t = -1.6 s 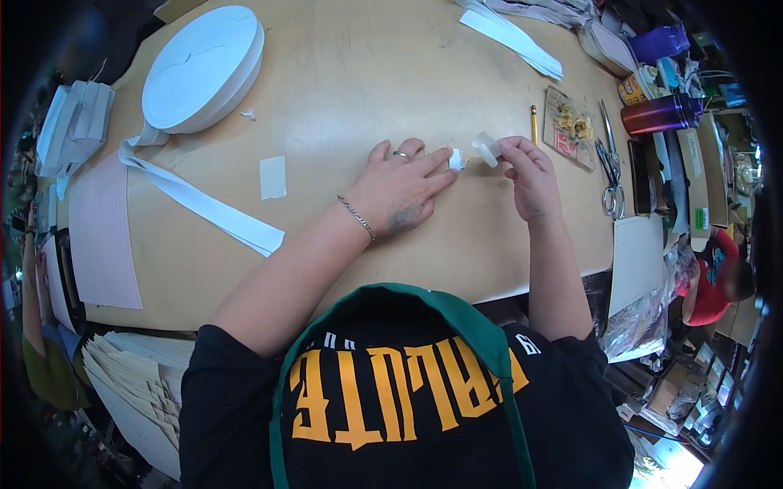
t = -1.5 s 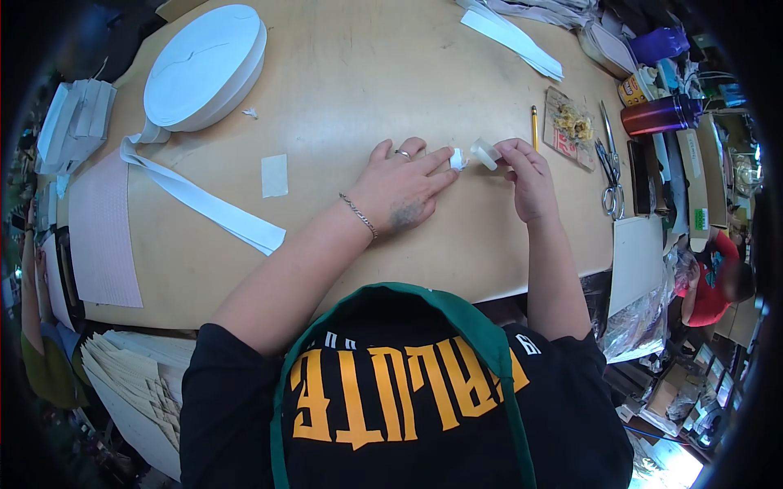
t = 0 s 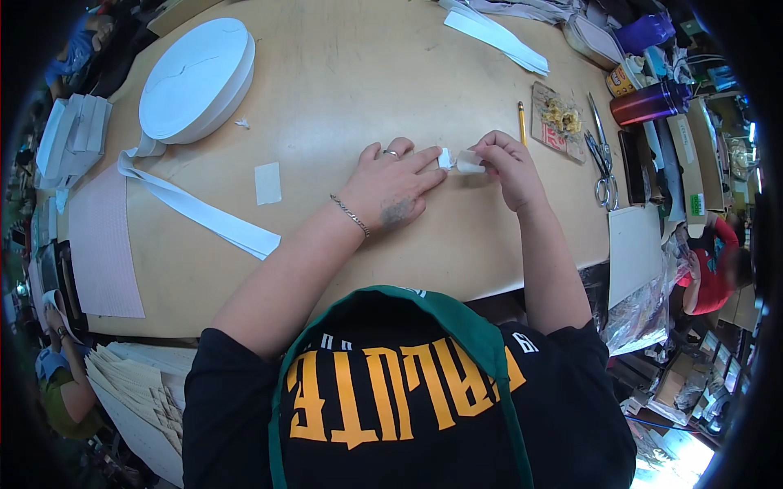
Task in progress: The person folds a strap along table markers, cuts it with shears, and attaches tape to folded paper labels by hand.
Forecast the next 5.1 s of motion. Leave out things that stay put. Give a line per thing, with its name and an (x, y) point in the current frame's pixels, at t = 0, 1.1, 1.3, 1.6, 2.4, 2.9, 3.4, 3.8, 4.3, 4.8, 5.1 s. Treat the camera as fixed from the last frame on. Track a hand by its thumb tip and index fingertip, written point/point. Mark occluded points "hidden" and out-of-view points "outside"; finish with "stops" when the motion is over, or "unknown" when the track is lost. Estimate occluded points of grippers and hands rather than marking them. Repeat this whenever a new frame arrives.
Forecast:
piece of masking tape: (470, 163) (475, 156) (476, 155) (479, 147) (485, 154) (477, 158) (459, 165) (454, 159) stops
right hand: (479, 147)/(477, 152) (480, 148)/(481, 149) (484, 146)/(484, 146) (480, 155)/(484, 150) (489, 150)/(494, 149) (474, 168)/(486, 150) (457, 165)/(467, 158) (453, 162)/(462, 152) stops

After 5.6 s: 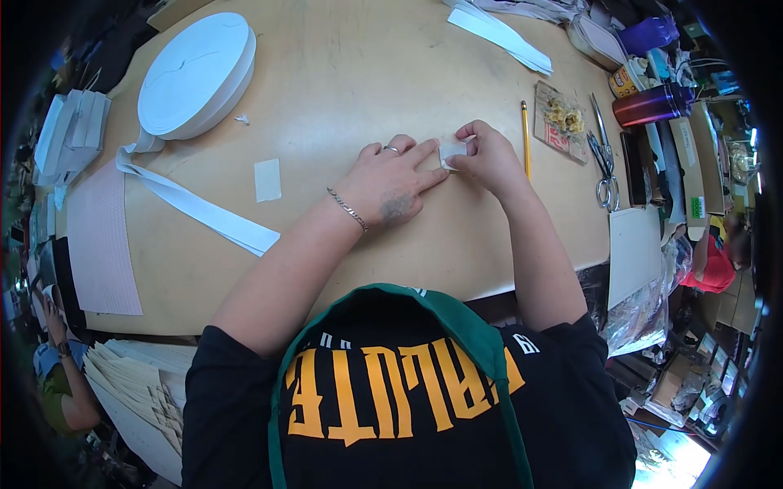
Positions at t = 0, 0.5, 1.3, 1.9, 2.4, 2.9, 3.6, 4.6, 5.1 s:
left hand: (409, 198)/(438, 172) (429, 204)/(440, 181) (454, 224)/(449, 209) (445, 200)/(451, 171) (440, 193)/(445, 170) (432, 196)/(443, 172) (430, 201)/(443, 171) stops
right hand: (450, 161)/(462, 140) (451, 163)/(461, 135) (451, 162)/(460, 135) (451, 162)/(460, 135) (452, 162)/(461, 134) (450, 155)/(451, 139) (445, 145)/(449, 142) (456, 166)/(447, 154) (456, 172)/(444, 151)

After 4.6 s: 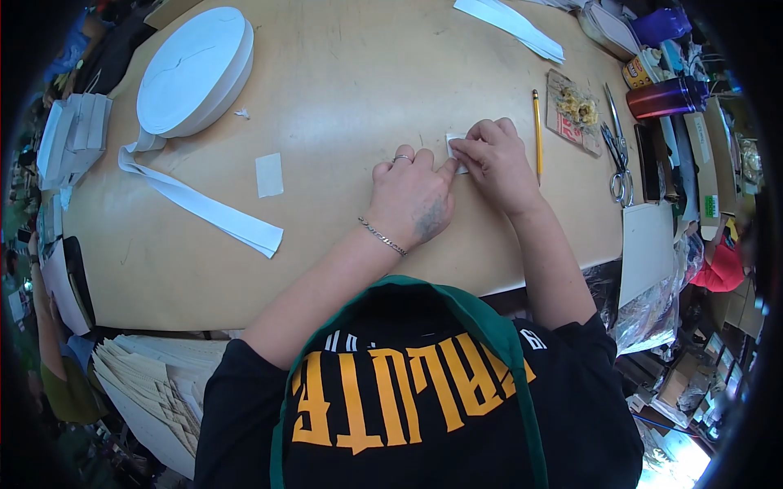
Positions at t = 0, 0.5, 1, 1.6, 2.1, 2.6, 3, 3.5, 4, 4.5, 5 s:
left hand: (436, 193)/(451, 162) (434, 196)/(452, 161) (433, 186)/(453, 158) (437, 192)/(449, 156) (433, 195)/(447, 159) (436, 163)/(453, 146) (426, 145)/(445, 130) (425, 167)/(439, 148) (426, 166)/(439, 148) (432, 155)/(439, 143) (437, 141)/(438, 137)
right hand: (464, 158)/(454, 145) (465, 164)/(451, 142) (467, 165)/(459, 141) (447, 202)/(461, 152) (445, 196)/(469, 139) (448, 204)/(460, 165) (462, 194)/(471, 158) (468, 150)/(461, 128) (463, 145)/(457, 135) (459, 145)/(460, 138) (462, 148)/(460, 142)

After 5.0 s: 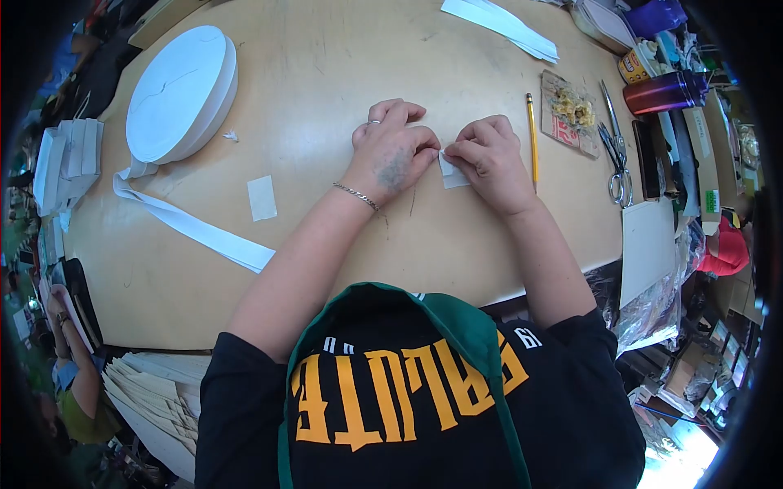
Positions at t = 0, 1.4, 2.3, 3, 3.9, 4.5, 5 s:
small folded white label: (447, 163) (446, 162) (447, 162) (445, 163) (449, 167) (454, 170) (460, 181)
piece of masking tape: (453, 170) (452, 171) (478, 231) (475, 79) (491, 81) (514, 79) (523, 84)
left hand: (429, 155)/(429, 151) (433, 150)/(424, 146) (432, 151)/(430, 145) (431, 151)/(426, 145) (445, 182)/(449, 153) (461, 178)/(456, 164) (466, 193)/(462, 183)
right hand: (454, 161)/(452, 155) (460, 168)/(451, 158) (499, 251)/(491, 238) (452, 171)/(469, 105) (457, 164)/(488, 103) (466, 167)/(509, 103) (465, 178)/(518, 110)

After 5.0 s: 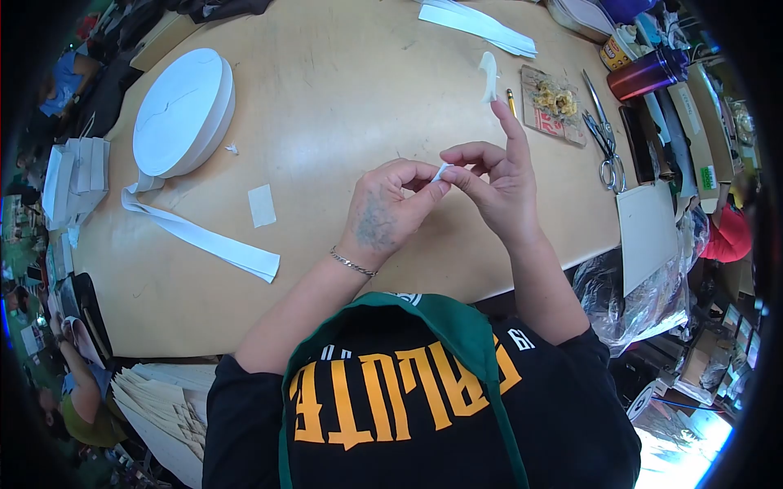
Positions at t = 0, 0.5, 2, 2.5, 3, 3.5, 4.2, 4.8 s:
small folded white label: (440, 174) (451, 179) (432, 161) (432, 160) (429, 161) (428, 161) (427, 165) (434, 161)
piece of masking tape: (488, 76) (483, 85) (445, 94) (465, 83) (453, 95) (442, 97) (447, 97) (449, 102)
left hand: (446, 184)/(443, 176) (445, 184)/(440, 189) (418, 201)/(416, 193) (421, 177)/(414, 157) (422, 177)/(418, 156) (422, 175)/(414, 156) (422, 170)/(424, 155) (426, 172)/(425, 155)
right hand: (444, 170)/(489, 101) (454, 166)/(489, 104) (430, 155)/(449, 104) (429, 160)/(465, 107) (437, 167)/(450, 114) (435, 168)/(438, 118) (433, 167)/(443, 116) (447, 160)/(455, 122)

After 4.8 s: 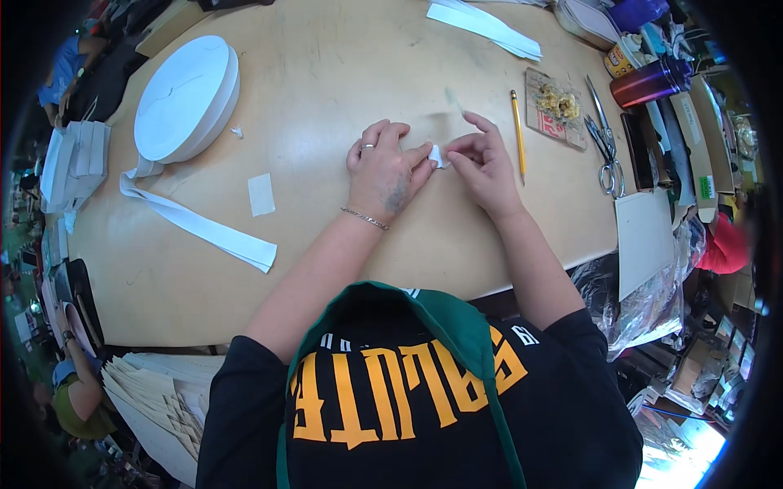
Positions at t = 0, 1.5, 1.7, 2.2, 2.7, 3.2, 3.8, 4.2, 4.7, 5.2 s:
piece of masking tape: (454, 99) (445, 157) (446, 154) (449, 158) (444, 154) (445, 154) (443, 155) stops
left hand: (428, 167)/(428, 150) (424, 169)/(425, 152) (424, 169)/(426, 151) (430, 172)/(426, 154) (428, 173)/(425, 155) (427, 171)/(424, 153) (427, 171)/(424, 151) (427, 172)/(412, 152) (430, 190)/(433, 175) (434, 208)/(429, 195)
right hand: (450, 156)/(459, 120) (441, 154)/(435, 141) (441, 150)/(435, 137) (447, 157)/(435, 140) (439, 154)/(434, 138) (440, 153)/(431, 134) (439, 152)/(425, 121) stops

